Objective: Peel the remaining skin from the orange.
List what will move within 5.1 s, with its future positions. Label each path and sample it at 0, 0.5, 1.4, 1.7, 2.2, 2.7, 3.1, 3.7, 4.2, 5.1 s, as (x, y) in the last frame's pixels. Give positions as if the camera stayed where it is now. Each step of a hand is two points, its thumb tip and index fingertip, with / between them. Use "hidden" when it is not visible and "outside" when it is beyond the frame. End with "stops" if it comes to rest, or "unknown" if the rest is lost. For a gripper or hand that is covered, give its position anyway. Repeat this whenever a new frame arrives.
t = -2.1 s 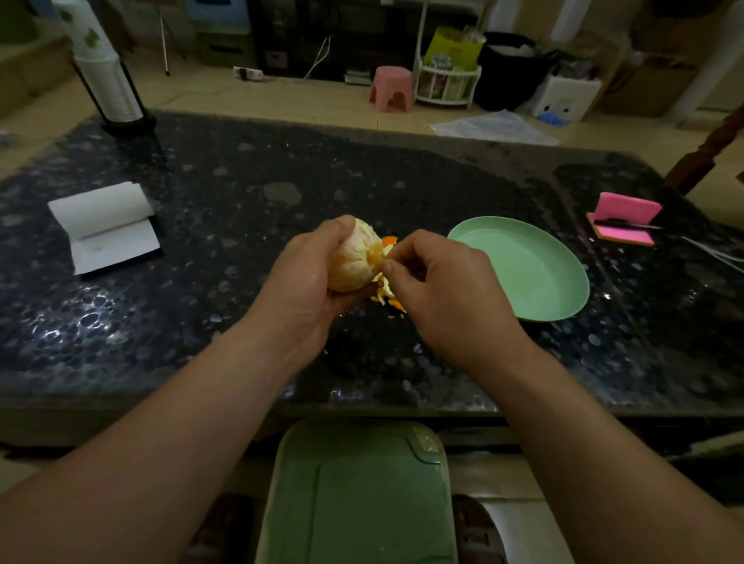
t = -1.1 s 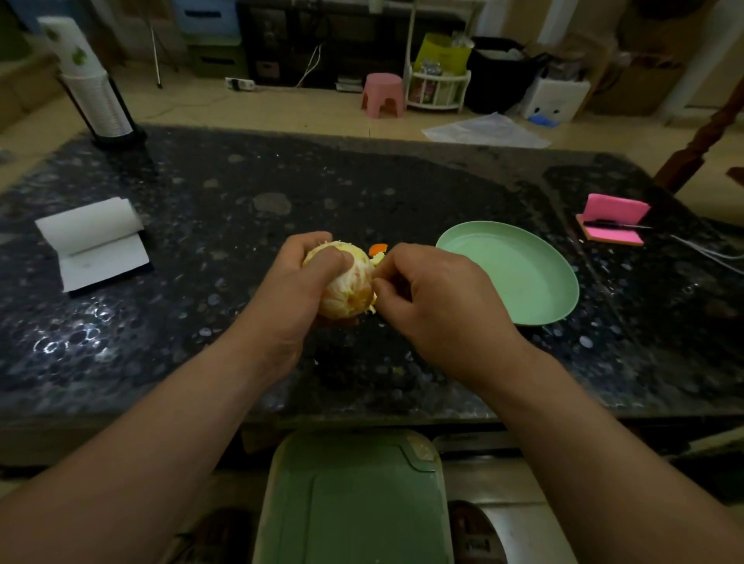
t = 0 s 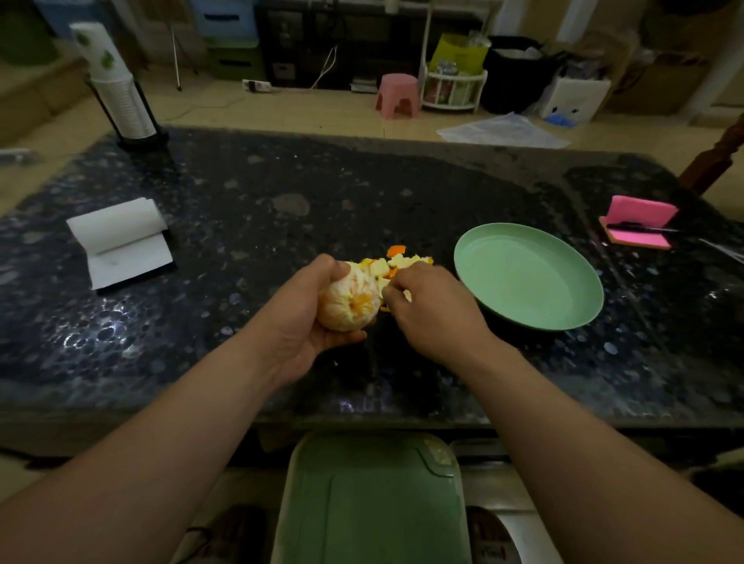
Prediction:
left hand: (345, 271)/(360, 276) (350, 269)/(354, 268) (350, 270)/(356, 272) (357, 273)/(354, 267) (360, 274)/(356, 268) (361, 271)/(353, 263) (355, 272)/(358, 267) (361, 249)/(368, 272) (369, 254)/(366, 273) (366, 239)/(383, 287)
right hand: (392, 290)/(395, 303) (379, 290)/(384, 296) (390, 290)/(382, 292) (379, 299)/(379, 300) (384, 295)/(393, 303) (383, 298)/(391, 304) (393, 287)/(403, 296) (376, 286)/(381, 284) (378, 293)/(381, 296) (389, 292)/(383, 278)

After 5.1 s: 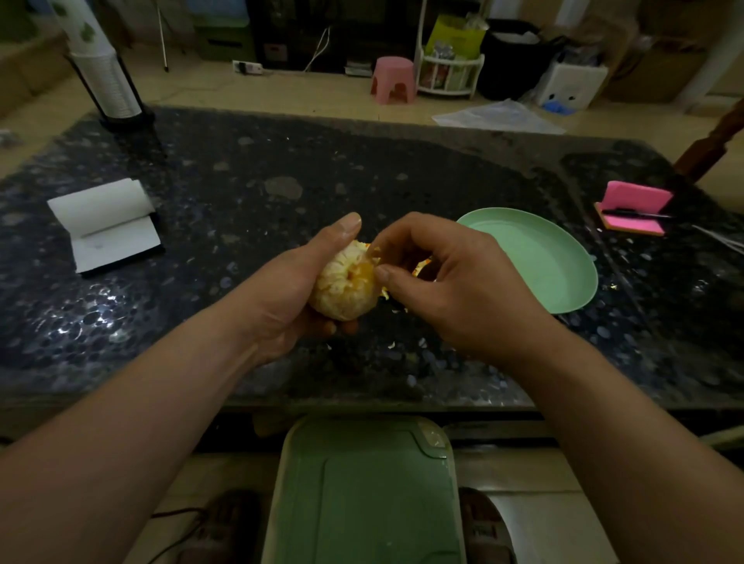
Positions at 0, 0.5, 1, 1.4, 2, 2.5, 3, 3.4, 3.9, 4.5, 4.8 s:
peeled orange: (345, 281) (349, 285) (350, 294) (348, 304) (346, 308) (347, 310) (348, 306) (347, 281) (352, 242) (330, 252) (329, 252)
left hand: (360, 218)/(378, 269) (365, 220)/(384, 274) (374, 232)/(382, 283) (375, 237)/(386, 293) (377, 243)/(390, 301) (375, 243)/(386, 303) (375, 238)/(388, 299) (352, 210)/(387, 276) (325, 199)/(392, 232) (301, 219)/(356, 234) (300, 214)/(349, 230)
right hand: (383, 274)/(378, 259) (387, 267)/(387, 270) (387, 272)/(395, 282) (387, 287)/(386, 280) (389, 293)/(396, 291) (386, 289)/(387, 287) (390, 282)/(398, 282) (360, 316)/(365, 255) (361, 250)/(380, 237) (361, 251)/(368, 246) (358, 251)/(369, 252)

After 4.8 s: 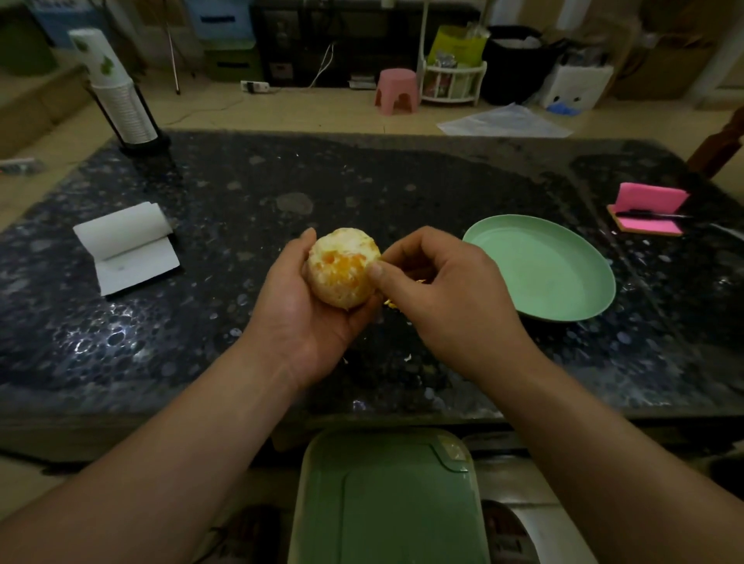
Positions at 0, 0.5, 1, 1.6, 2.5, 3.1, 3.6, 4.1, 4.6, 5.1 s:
peeled orange: (343, 267) (354, 268) (355, 270) (351, 264) (349, 263) (350, 264) (347, 261) (359, 268) (354, 268) (351, 262)
left hand: (315, 232)/(362, 245) (328, 231)/(369, 246) (327, 232)/(369, 247) (325, 224)/(370, 241) (321, 222)/(368, 237) (323, 207)/(373, 236) (332, 215)/(365, 234) (361, 225)/(371, 244) (359, 226)/(362, 241) (374, 236)/(351, 230)
right hand: (373, 267)/(384, 268) (387, 272)/(396, 279) (396, 267)/(401, 278) (389, 267)/(393, 268) (398, 262)/(392, 267) (402, 266)/(408, 278) (391, 255)/(389, 255) (398, 264)/(402, 270) (385, 264)/(392, 261) (393, 265)/(399, 274)

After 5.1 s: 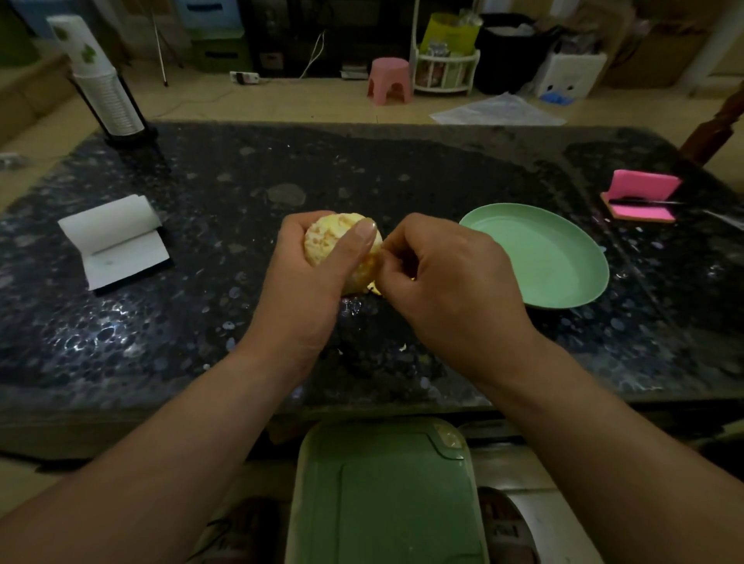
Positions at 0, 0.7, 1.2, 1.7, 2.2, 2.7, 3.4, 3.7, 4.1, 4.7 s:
peeled orange: (344, 251) (342, 256) (351, 254) (342, 249) (332, 247) (317, 246) (341, 263) (348, 266) stops
left hand: (366, 224)/(344, 219) (357, 217)/(350, 226) (344, 219)/(358, 223) (324, 209)/(362, 218) (307, 206)/(360, 221) (288, 200)/(354, 219) (327, 225)/(356, 234) (339, 225)/(351, 237) (345, 232)/(346, 241) (338, 220)/(349, 232)
right hand: (386, 254)/(392, 262) (377, 250)/(382, 257) (393, 244)/(400, 260) (406, 233)/(412, 254) (411, 233)/(418, 254) (418, 233)/(424, 251) (396, 251)/(392, 240) (384, 257)/(383, 254) (385, 263)/(387, 264) (414, 249)/(415, 262)

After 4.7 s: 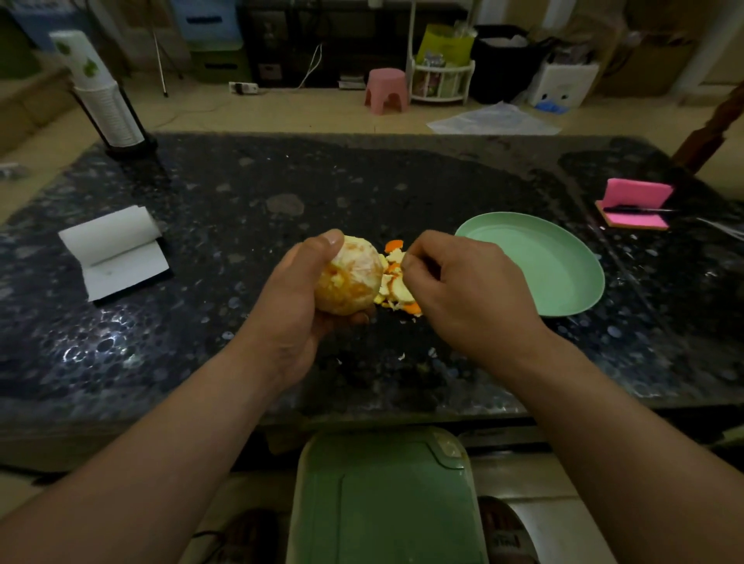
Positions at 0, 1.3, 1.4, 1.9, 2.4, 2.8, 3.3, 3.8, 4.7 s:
peeled orange: (346, 276) (338, 261) (339, 260) (342, 262) (342, 264) (346, 268) (338, 266) (342, 271) (344, 268)
left hand: (336, 232)/(347, 243) (353, 240)/(330, 229) (358, 245)/(329, 227) (334, 228)/(335, 234) (363, 247)/(333, 233) (351, 242)/(340, 242) (341, 232)/(336, 240) (352, 235)/(341, 246) (334, 226)/(344, 241)
right hand: (411, 259)/(412, 272) (373, 269)/(379, 276) (377, 270)/(378, 279) (381, 272)/(383, 274) (379, 283)/(383, 290) (383, 277)/(390, 286) (376, 281)/(374, 267) (375, 284)/(384, 286) (374, 279)/(377, 270)

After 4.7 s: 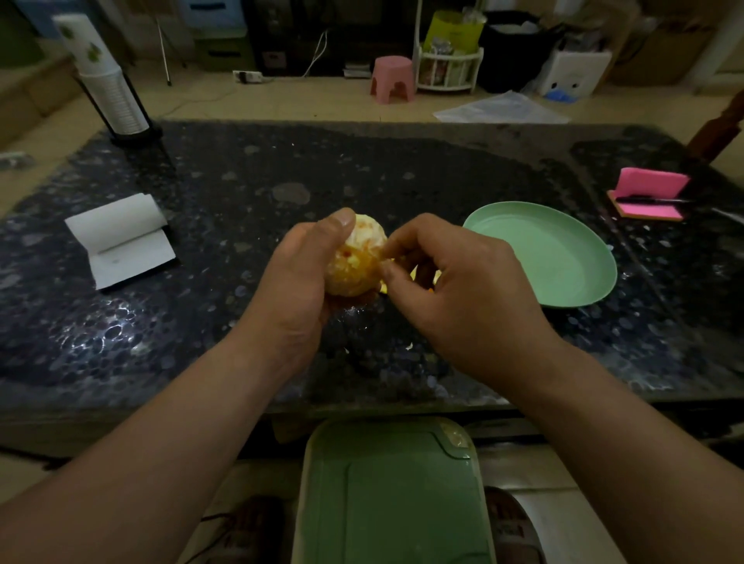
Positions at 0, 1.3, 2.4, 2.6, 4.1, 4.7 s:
left hand: (344, 212)/(353, 229) (348, 224)/(363, 239) (351, 227)/(369, 243) (345, 222)/(364, 238) (353, 227)/(352, 233) (364, 231)/(355, 236)
right hand: (385, 266)/(388, 257) (384, 273)/(387, 257) (390, 276)/(396, 280) (395, 268)/(397, 266) (389, 273)/(392, 282) (388, 270)/(406, 285)

